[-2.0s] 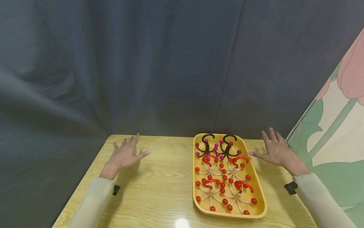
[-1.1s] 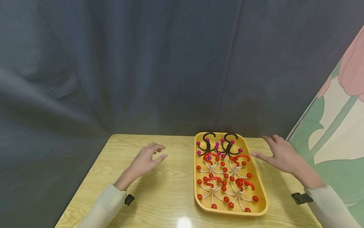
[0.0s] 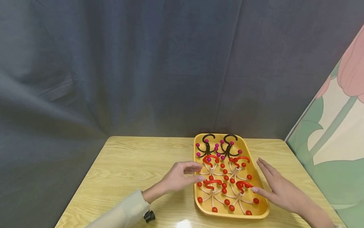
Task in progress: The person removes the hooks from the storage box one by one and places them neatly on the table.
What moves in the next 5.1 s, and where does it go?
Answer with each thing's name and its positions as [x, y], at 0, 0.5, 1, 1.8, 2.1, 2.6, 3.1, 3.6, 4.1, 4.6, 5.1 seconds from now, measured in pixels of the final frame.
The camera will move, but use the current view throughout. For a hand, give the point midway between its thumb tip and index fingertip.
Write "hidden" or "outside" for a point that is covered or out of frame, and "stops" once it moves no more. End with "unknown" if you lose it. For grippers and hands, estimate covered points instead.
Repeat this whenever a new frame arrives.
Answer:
white multi-prong hanger with red hook: [213, 193] [213, 193] [213, 193] [213, 192] [213, 192] [213, 192] [213, 192] [213, 190] [212, 181] [200, 165] [185, 154]
left hand: [208, 173] [218, 181] [219, 183] [221, 184] [222, 182] [221, 182] [221, 182] [221, 179] [218, 168] [204, 149] [189, 139]
right hand: [258, 173] [256, 185] [255, 194] [255, 196] [255, 196] [255, 196] [255, 196] [258, 191] [261, 179] [261, 165] [258, 158]

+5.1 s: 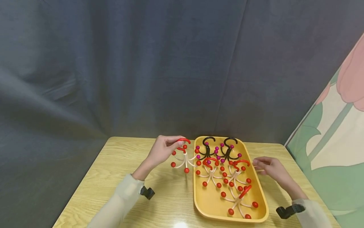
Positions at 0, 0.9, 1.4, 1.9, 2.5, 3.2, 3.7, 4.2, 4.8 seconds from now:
white multi-prong hanger with red hook: [185, 156] [177, 152] stops
left hand: [189, 141] [180, 139] [181, 138] [182, 139] [182, 139] [193, 137] [227, 161] [244, 179] [253, 186]
right hand: [258, 161] [251, 157] [251, 158] [250, 159] [251, 157] [251, 154] stops

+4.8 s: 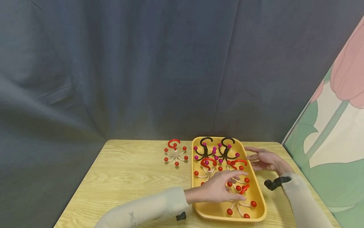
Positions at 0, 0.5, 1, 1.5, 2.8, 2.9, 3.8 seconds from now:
white multi-prong hanger with red hook: [237, 200] [237, 200] [237, 200] [238, 200] [238, 196] [238, 195] [223, 176]
left hand: [251, 185] [254, 190] [253, 191] [253, 191] [251, 185] [251, 184] [231, 160]

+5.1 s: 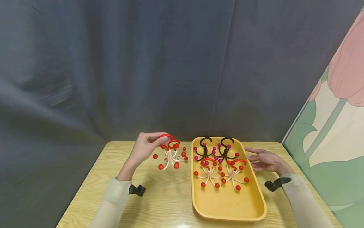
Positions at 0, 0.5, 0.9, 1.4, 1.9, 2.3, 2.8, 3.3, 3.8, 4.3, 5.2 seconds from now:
white multi-prong hanger with red hook: [169, 153] [159, 153] [156, 153] stops
left hand: [173, 138] [163, 138] [159, 138] [160, 139] [161, 141] [160, 141] [160, 141] [163, 139] [173, 138] [199, 153] [215, 159]

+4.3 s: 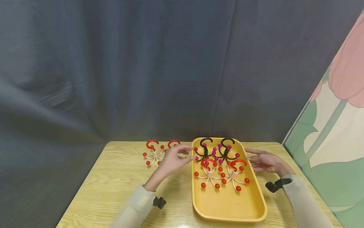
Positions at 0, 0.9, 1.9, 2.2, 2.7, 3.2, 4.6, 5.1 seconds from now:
white multi-prong hanger with red hook: [210, 174] [210, 174] [210, 174] [210, 173] [210, 174] [210, 172] [182, 165] [177, 168]
left hand: [199, 153] [216, 159] [220, 160] [218, 161] [218, 159] [217, 158] [187, 151] [183, 154]

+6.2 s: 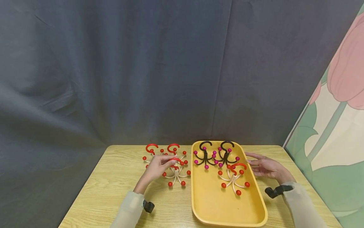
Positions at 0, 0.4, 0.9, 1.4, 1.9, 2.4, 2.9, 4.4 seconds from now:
left hand: [181, 160] [182, 160] [184, 157] [203, 159] [220, 162] [234, 162] [241, 162] [247, 164]

